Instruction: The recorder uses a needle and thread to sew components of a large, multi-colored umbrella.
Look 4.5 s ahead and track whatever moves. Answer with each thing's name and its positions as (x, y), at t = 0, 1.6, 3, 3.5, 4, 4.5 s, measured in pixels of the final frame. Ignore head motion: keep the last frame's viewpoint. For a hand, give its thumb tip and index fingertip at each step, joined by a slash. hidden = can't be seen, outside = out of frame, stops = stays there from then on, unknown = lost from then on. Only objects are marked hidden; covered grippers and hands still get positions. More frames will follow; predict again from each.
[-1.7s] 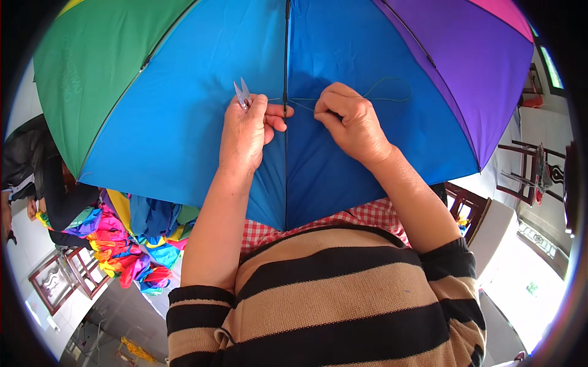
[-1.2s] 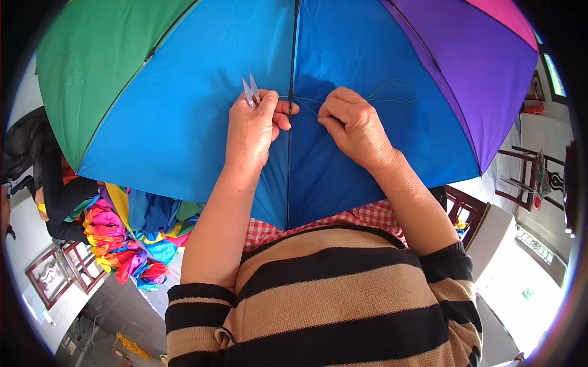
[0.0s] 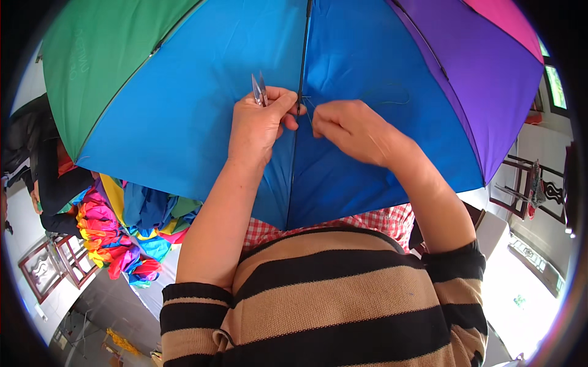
large rainbow umbrella: (301, 62) (299, 47) (298, 52) (299, 57) (309, 45) (316, 20)
metal thread snips: (260, 92) (299, 89) (303, 94) (277, 89) (291, 77) (183, 38)
sewing needle with green thread: (303, 97) hidden (534, 94) (550, 110) hidden (399, 119)
left hand: (294, 93)/(296, 98) (296, 90)/(296, 87) (301, 95)/(297, 94) (274, 100)/(269, 90) (288, 92)/(285, 86) (187, 45)/(175, 39)

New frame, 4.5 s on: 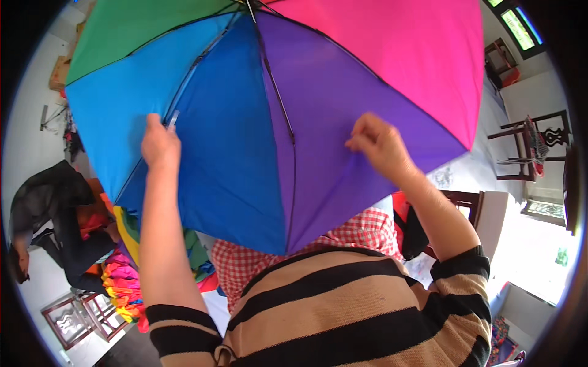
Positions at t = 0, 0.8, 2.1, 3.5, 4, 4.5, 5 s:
large rainbow umbrella: (266, 83) (261, 68) (264, 60) stops
metal thread snips: (172, 121) (255, 95) (249, 94) (225, 80) (230, 79) (238, 81) (263, 81)
sewing needle with green thread: (347, 144) (294, 137) (269, 72) (251, 77) (256, 75) (262, 73) (529, 97)
left hand: (176, 126)/(166, 123) (266, 97)/(257, 94) (264, 93)/(260, 91) (242, 81)/(239, 83) (247, 80)/(245, 81) (252, 80)/(250, 79) (279, 82)/(252, 60)
right hand: (359, 132)/(362, 131) (300, 129)/(301, 129) (283, 75)/(283, 71) (281, 61)/(278, 58) (282, 63)/(278, 59) (275, 67)/(273, 66) (533, 99)/(531, 90)

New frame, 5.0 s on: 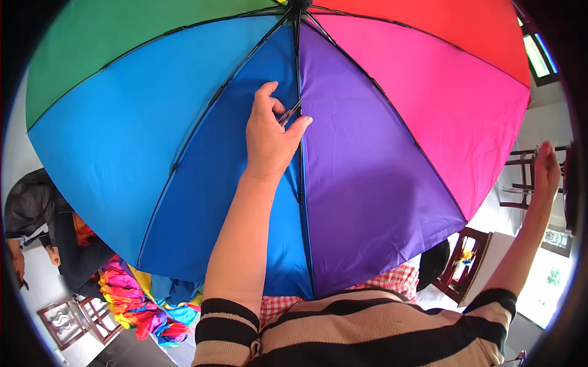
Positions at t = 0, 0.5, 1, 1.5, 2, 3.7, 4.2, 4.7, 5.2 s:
large rainbow umbrella: (298, 94) (298, 94) (298, 94) (298, 94) (298, 94) (288, 85) (292, 90) stops
metal thread snips: (288, 115) (265, 108) (268, 106) (258, 103) (258, 105) (286, 100) (244, 69) (287, 94) (276, 81)
sewing needle with green thread: (546, 145) (309, 89) (298, 106) (279, 104) (281, 104) hidden (290, 87) (469, 58) (525, 105)
left hand: (306, 118)/(276, 87) (276, 98)/(274, 101) (276, 100)/(274, 101) (266, 107)/(262, 105) (269, 107)/(265, 108) (293, 105)/(292, 90) (278, 69)/(275, 73) (290, 98)/(283, 98) (277, 99)/(272, 93)
right hand: (549, 148)/(549, 138) (324, 95)/(325, 92) (313, 108)/(313, 104) (310, 109)/(306, 103) (314, 113)/(315, 110) unknown

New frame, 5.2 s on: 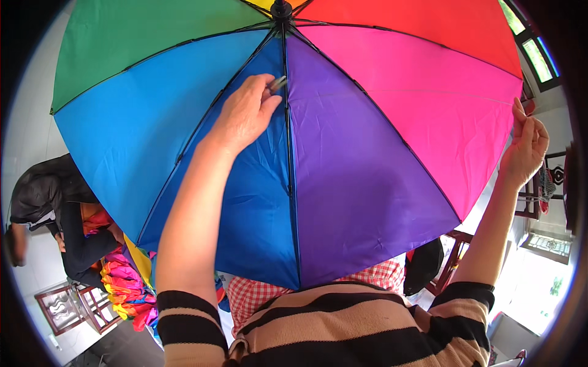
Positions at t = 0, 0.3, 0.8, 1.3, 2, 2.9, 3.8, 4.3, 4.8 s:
large rainbow umbrella: (287, 94) (287, 94) (283, 115) (285, 151) (290, 159) (288, 158) (287, 162) (292, 162) (288, 158)
metal thread snips: (277, 85) (286, 101) (296, 184) (266, 181) (257, 186) (257, 186) (262, 186) (266, 185) (261, 185)
sewing needle with green thread: (515, 104) (518, 109) (358, 183) (303, 203) (298, 190) (297, 190) (286, 189) (297, 187) (419, 159)
left hand: (277, 101)/(273, 96) (274, 105)/(275, 102) (292, 182)/(278, 178) (286, 184)/(284, 186) (282, 189)/(284, 184) (282, 186)/(284, 183) (276, 180)/(287, 191) (292, 187)/(292, 188) (288, 188)/(283, 181)
right hand: (530, 122)/(527, 119) (537, 128)/(533, 124) (372, 178)/(375, 178) (318, 201)/(318, 200) (312, 191)/(311, 188) (310, 191)/(310, 189) (318, 184)/(312, 178) (311, 183)/(305, 176) (435, 151)/(435, 149)

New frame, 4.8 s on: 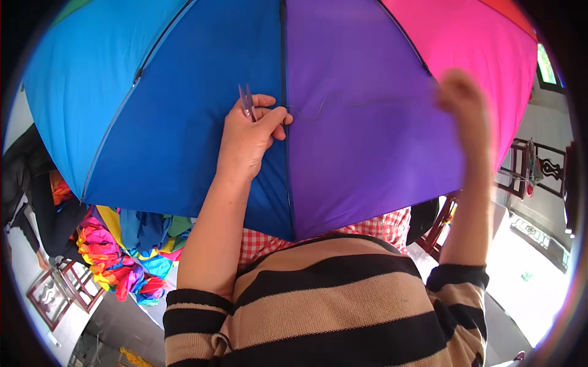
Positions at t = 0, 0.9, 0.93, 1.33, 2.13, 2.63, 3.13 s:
metal thread snips: (247, 104) (245, 102) (245, 103) (246, 103) (255, 105) (252, 102) (262, 102)
sewing needle with green thread: (437, 96) (285, 108) (284, 108) (278, 107) (297, 108) (295, 103) (508, 90)
left hand: (282, 107)/(275, 100) (277, 105)/(278, 102) (277, 104)/(278, 102) (266, 100)/(276, 112) (284, 104)/(286, 108) (284, 105)/(287, 108) (284, 108)/(269, 93)
right hand: (456, 92)/(455, 90) (301, 107)/(303, 101) (298, 107)/(299, 101) (309, 128)/(307, 105) (321, 142)/(317, 134) (310, 105)/(308, 100) (519, 101)/(511, 89)

